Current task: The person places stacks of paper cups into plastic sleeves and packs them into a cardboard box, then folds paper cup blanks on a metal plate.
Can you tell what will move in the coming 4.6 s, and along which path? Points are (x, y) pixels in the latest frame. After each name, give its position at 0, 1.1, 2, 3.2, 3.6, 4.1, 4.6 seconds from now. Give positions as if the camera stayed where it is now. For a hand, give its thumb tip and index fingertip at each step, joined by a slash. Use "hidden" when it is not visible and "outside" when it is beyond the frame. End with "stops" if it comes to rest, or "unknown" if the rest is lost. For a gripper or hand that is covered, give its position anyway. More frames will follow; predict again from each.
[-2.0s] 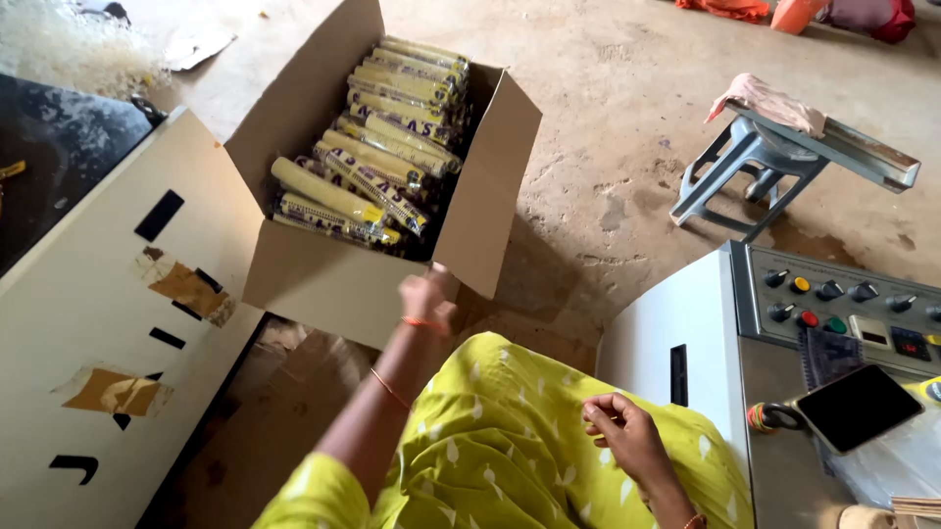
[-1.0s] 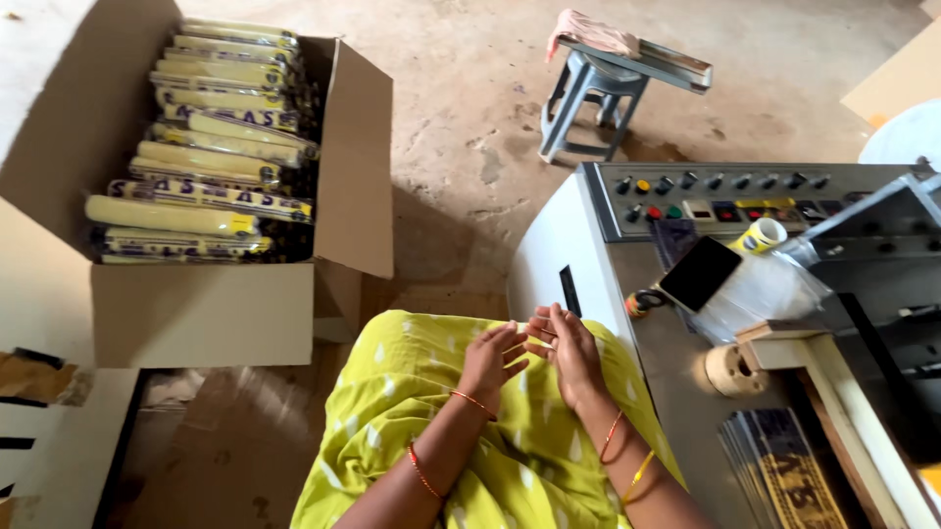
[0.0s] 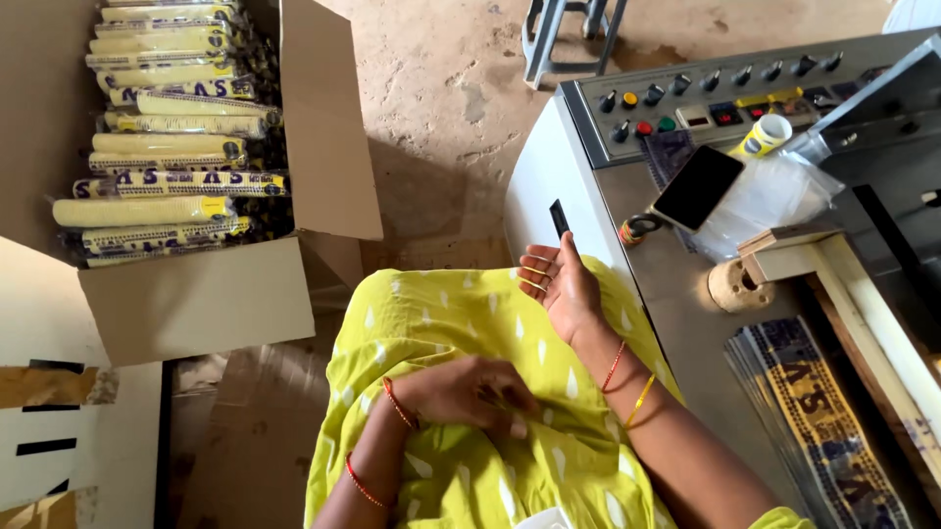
left hand: (517, 434)/(530, 413) (465, 282)/(469, 288) (511, 283)/(516, 296) (510, 276)/(513, 288) stops
right hand: (570, 237)/(533, 253) (582, 233)/(544, 240) (500, 315)/(497, 307) (499, 307)/(490, 300) stops

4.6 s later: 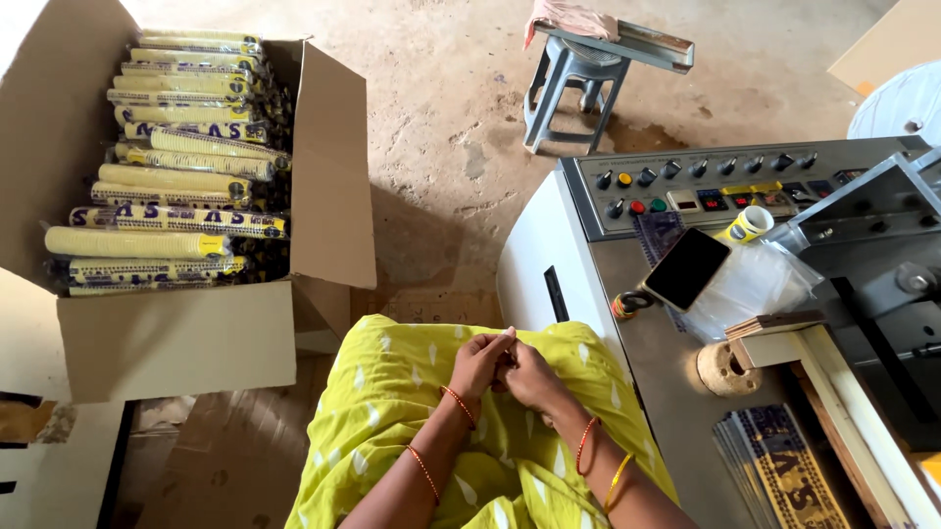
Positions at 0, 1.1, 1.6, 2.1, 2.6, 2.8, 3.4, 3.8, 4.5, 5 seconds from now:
left hand: (510, 331)/(510, 344) (508, 329)/(510, 342) (512, 329)/(512, 342) (512, 323)/(512, 338) (505, 320)/(505, 335) (504, 318)/(504, 334) (503, 317)/(505, 334) (503, 315)/(505, 332) (510, 312)/(512, 328) (509, 306)/(506, 317)
right hand: (495, 362)/(486, 353) (498, 363)/(488, 352) (496, 359)/(488, 352) (499, 352)/(490, 343) (491, 350)/(480, 343) (491, 350)/(480, 343) (491, 346)/(480, 339) (493, 349)/(480, 340) (504, 347)/(488, 329) (503, 336)/(494, 329)

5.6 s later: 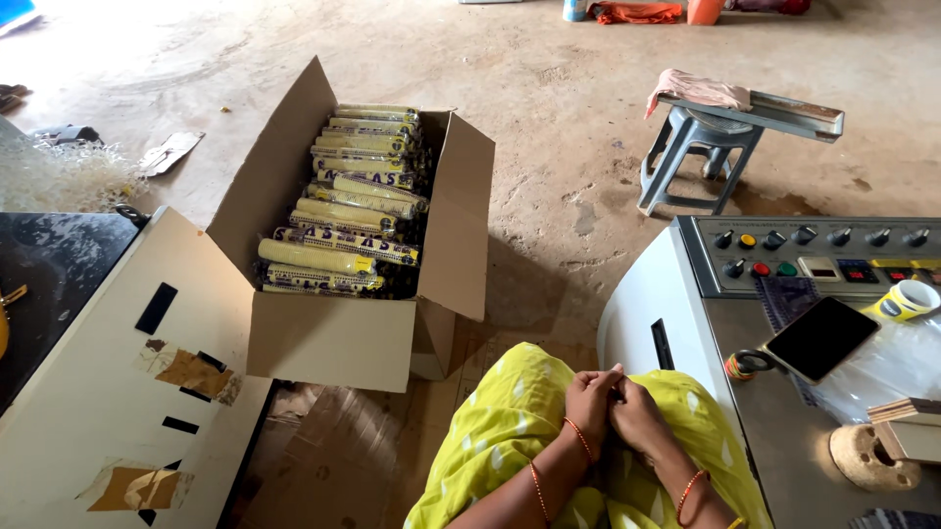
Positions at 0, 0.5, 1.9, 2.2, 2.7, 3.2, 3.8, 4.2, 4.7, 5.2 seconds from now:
clear plastic sleeve with purple print: outside outside outside outside outside (811, 424) (813, 428) (818, 432) (811, 428) (804, 428)
left hand: (615, 366)/(611, 377) (595, 367)/(602, 374) (613, 377)/(618, 377) (620, 373)/(622, 376) (633, 381)/(634, 387) (643, 381)/(643, 393) (648, 401)/(639, 409) (647, 410)/(638, 416) (643, 400)/(639, 397) (655, 396)/(637, 409)
right hand: (608, 392)/(596, 381) (605, 397)/(598, 390) outside outside outside (676, 432)/(686, 416) (672, 405)/(676, 408) stops

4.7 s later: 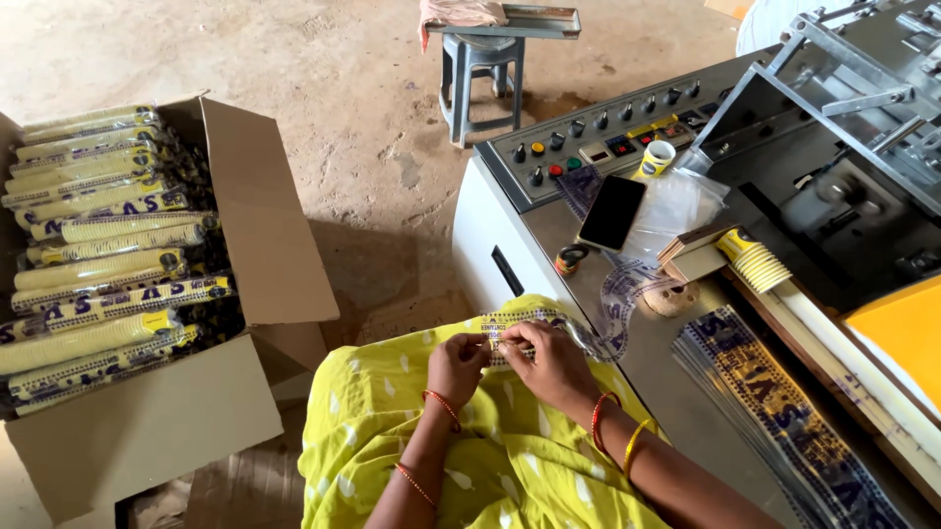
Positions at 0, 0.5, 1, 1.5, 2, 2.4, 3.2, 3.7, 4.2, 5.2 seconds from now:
clear plastic sleeve with purple print: (612, 309) (607, 311) (606, 307) (607, 310) (608, 308) (608, 308) (612, 313) (621, 329) (603, 325) (614, 345)
left hand: (489, 344)/(486, 341) (497, 335)/(488, 353) (511, 353)/(496, 353) (506, 352)/(491, 350) (507, 350)/(485, 356) (506, 357)/(490, 356) (504, 341)/(499, 335) (499, 335)/(501, 331) (476, 318)/(475, 324) (498, 328)/(492, 344)
right hand: (504, 346)/(509, 338) (503, 346)/(508, 339) (509, 341)/(514, 334) (498, 349)/(509, 340) (514, 332)/(525, 333) (505, 347)/(513, 344) (524, 327)/(527, 326) (515, 342)/(523, 349) (504, 357)/(515, 362) (508, 351)/(518, 360)

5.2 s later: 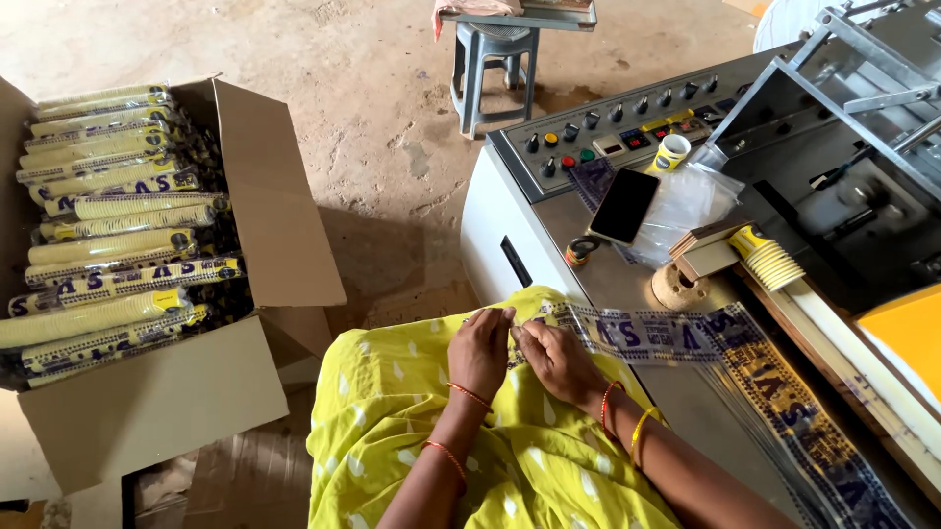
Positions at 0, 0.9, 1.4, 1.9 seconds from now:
left hand: (509, 311)/(503, 327) (531, 328)/(499, 301) (513, 329)/(504, 292) (524, 331)/(526, 321)
right hand: (518, 334)/(528, 344) (536, 320)/(544, 296) (523, 329)/(524, 321) (546, 329)/(552, 342)

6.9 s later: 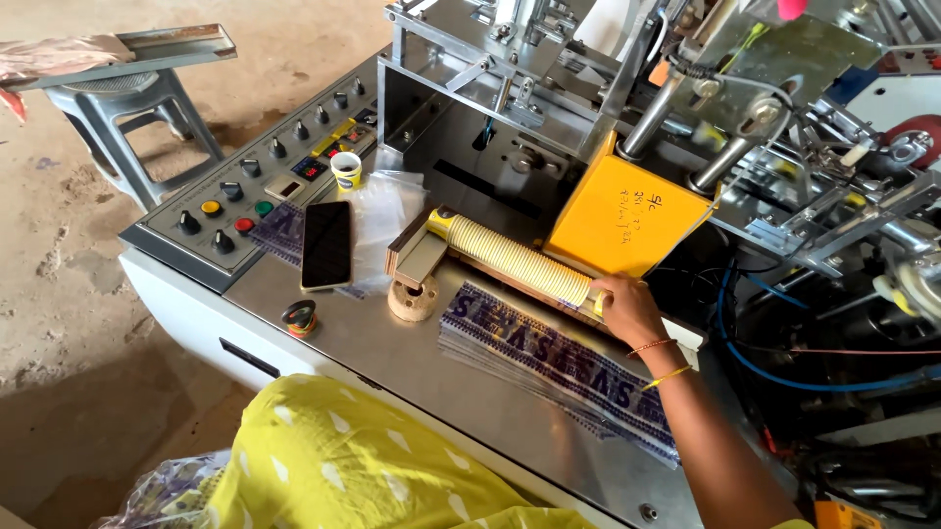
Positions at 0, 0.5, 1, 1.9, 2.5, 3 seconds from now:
clear plastic sleeve with purple print: hidden (177, 486) (188, 466) (150, 461) (96, 445) (184, 493)
stack of yellow paper cups: (518, 264) (518, 260) (506, 238) (251, 514) (237, 498) (293, 526)
right hand: (609, 294)/(597, 285) (551, 306)/(565, 268) (494, 199)/(464, 214) (210, 489)/(175, 461) unknown

